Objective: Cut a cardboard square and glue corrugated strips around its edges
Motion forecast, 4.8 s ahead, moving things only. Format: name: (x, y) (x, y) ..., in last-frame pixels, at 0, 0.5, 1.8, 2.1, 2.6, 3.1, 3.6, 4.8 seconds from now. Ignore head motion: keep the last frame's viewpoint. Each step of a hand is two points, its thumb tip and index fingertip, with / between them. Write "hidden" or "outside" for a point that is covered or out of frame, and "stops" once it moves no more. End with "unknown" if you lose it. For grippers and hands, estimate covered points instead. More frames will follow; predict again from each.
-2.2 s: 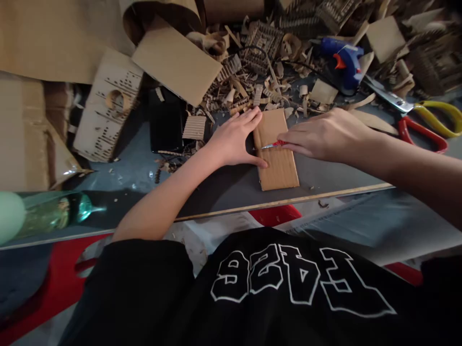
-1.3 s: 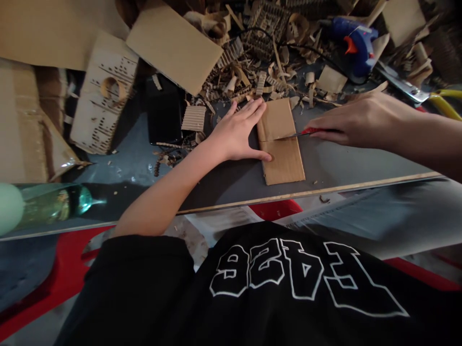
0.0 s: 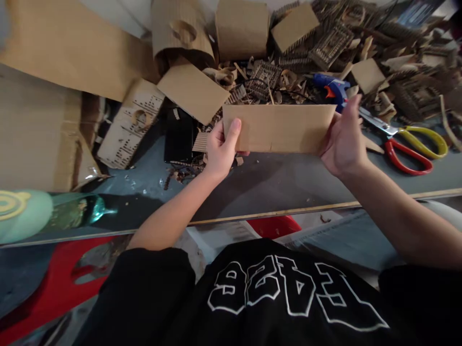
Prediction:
brown cardboard piece: (278, 129) (283, 141) (289, 171) (297, 150) (287, 165) (281, 172) (279, 147) (279, 135)
left hand: (241, 117)/(241, 128) (255, 140)/(257, 140) (269, 176)/(272, 168) (264, 162)/(279, 156) (265, 181)/(283, 183) (268, 182)/(275, 176) (263, 160)/(262, 149) (246, 136)/(249, 138)
right hand: (340, 97)/(305, 121) (329, 120)/(310, 138) (318, 157)/(330, 119) (336, 149)/(329, 141) (317, 153)/(300, 140) (316, 166)/(301, 146) (307, 151)/(313, 132) (385, 158)/(422, 141)

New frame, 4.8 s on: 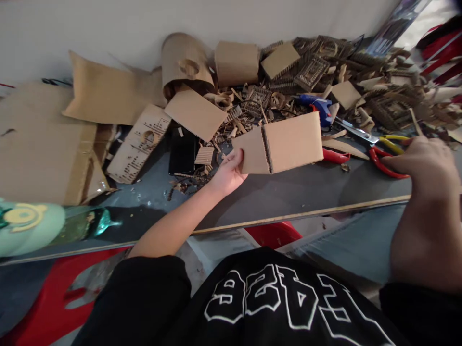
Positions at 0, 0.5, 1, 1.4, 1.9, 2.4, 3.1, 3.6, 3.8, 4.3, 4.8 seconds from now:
brown cardboard piece: (271, 147) (247, 137) (242, 130) (248, 139) (249, 141) (249, 142) (251, 142) (258, 148) stops
scissors with red and yellow handles: (379, 145) (358, 155) (321, 172) (305, 169) (300, 171) (301, 174) (300, 175) (300, 175) (298, 174) (298, 172) (298, 169)
left hand: (242, 149)/(245, 151) (234, 141)/(233, 140) (233, 138)/(229, 137) (240, 150)/(237, 145) (241, 154)/(240, 150) (241, 156)/(240, 151) (242, 155)/(240, 151) (250, 160)/(247, 156) (250, 160)/(248, 156) (252, 161)/(249, 156) (254, 160)/(251, 156)

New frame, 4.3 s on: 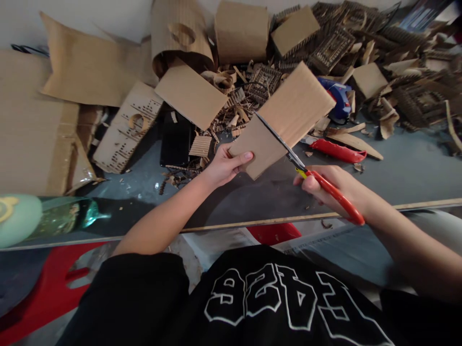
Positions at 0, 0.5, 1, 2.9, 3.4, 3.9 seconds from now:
brown cardboard piece: (264, 143) (264, 144) (263, 143) (265, 155) (264, 156) (261, 153)
left hand: (254, 156)/(251, 149) (256, 155)/(253, 149) (256, 153)/(251, 151) (263, 157)/(257, 156) (262, 159)/(258, 157) (258, 154)/(253, 150)
right hand: (300, 181)/(305, 191) (294, 173)/(309, 190) unknown

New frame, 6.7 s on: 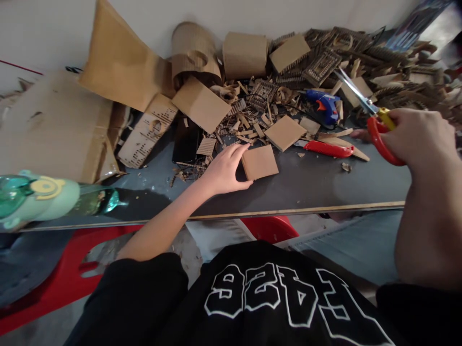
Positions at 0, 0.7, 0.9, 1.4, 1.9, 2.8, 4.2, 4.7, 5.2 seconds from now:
brown cardboard piece: (260, 162) (258, 170) (259, 145) (255, 141) (257, 148) (254, 144) (246, 137) stops
scissors with red and yellow handles: (378, 117) (363, 117) (351, 121) (313, 145) (319, 150) (319, 150) hidden (297, 166) (299, 166)
left hand: (252, 181)/(251, 145) (259, 188)/(254, 163) (262, 142)/(256, 144) (255, 145)/(250, 133) (262, 151)/(257, 141) (260, 148)/(256, 136) (252, 138)/(250, 133) stops
right hand: (358, 122)/(381, 130) (345, 129)/(367, 133) (335, 133)/(357, 137) (312, 160)/(322, 145) (283, 154)/(281, 158) (321, 141)/(322, 139) unknown

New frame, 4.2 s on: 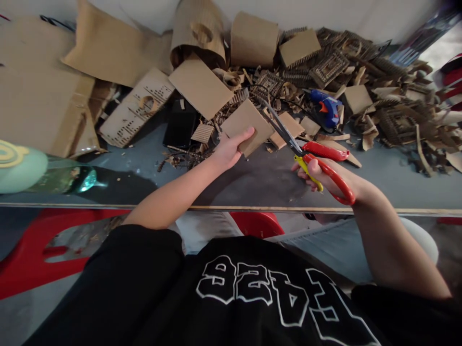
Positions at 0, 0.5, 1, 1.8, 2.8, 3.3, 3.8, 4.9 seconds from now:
brown cardboard piece: (247, 128) (247, 128) (248, 130) (248, 129) (246, 128) (255, 137) (255, 135) (255, 156)
left hand: (253, 129)/(250, 125) (252, 131)/(251, 125) (254, 132)/(252, 124) (254, 132)/(249, 115) (251, 130)/(249, 124) (261, 143)/(258, 125) (262, 141)/(260, 128) (254, 135)/(218, 62)

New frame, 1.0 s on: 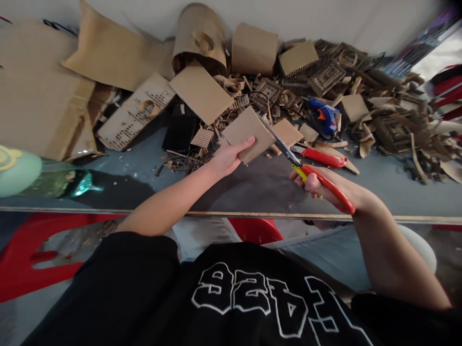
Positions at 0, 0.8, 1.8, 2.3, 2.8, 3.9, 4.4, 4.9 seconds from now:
brown cardboard piece: (248, 136) (248, 135) (246, 134) (255, 143) (255, 141) (254, 162) (255, 170) (255, 136)
scissors with red and yellow handles: (302, 169) (302, 168) (297, 168) (297, 171) (293, 172) hidden (359, 133) (336, 148)
left hand: (253, 138)/(252, 130) (254, 138)/(249, 121) (251, 136)/(249, 130) (261, 149)/(257, 130) (261, 147)/(259, 134) (254, 141)/(219, 69) (253, 192)/(256, 153) (252, 138)/(250, 134)
right hand: (299, 175)/(302, 186) (303, 178)/(297, 186) (282, 171)/(301, 188) (282, 175)/(302, 190) (274, 172)/(297, 190) unknown

